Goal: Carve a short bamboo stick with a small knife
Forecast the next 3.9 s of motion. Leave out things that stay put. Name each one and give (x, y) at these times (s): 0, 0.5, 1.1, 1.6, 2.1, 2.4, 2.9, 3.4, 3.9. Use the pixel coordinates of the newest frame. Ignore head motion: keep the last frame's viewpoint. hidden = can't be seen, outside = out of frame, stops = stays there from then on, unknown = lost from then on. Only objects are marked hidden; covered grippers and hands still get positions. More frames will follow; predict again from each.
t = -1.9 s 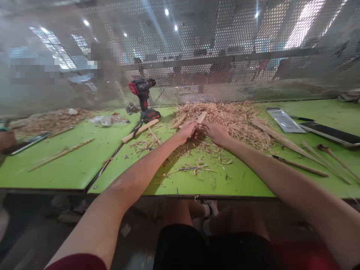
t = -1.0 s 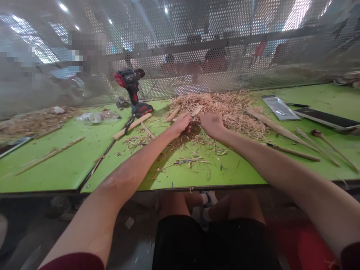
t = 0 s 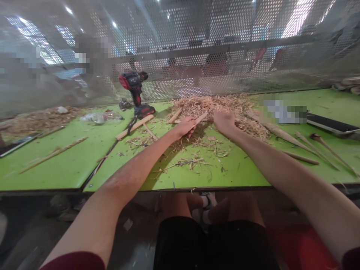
short flat bamboo stick: (199, 119) (195, 115) stops
small carving knife: hidden (209, 110) (200, 117) (201, 116) (200, 117) (203, 115) (205, 114) (202, 117) (201, 117)

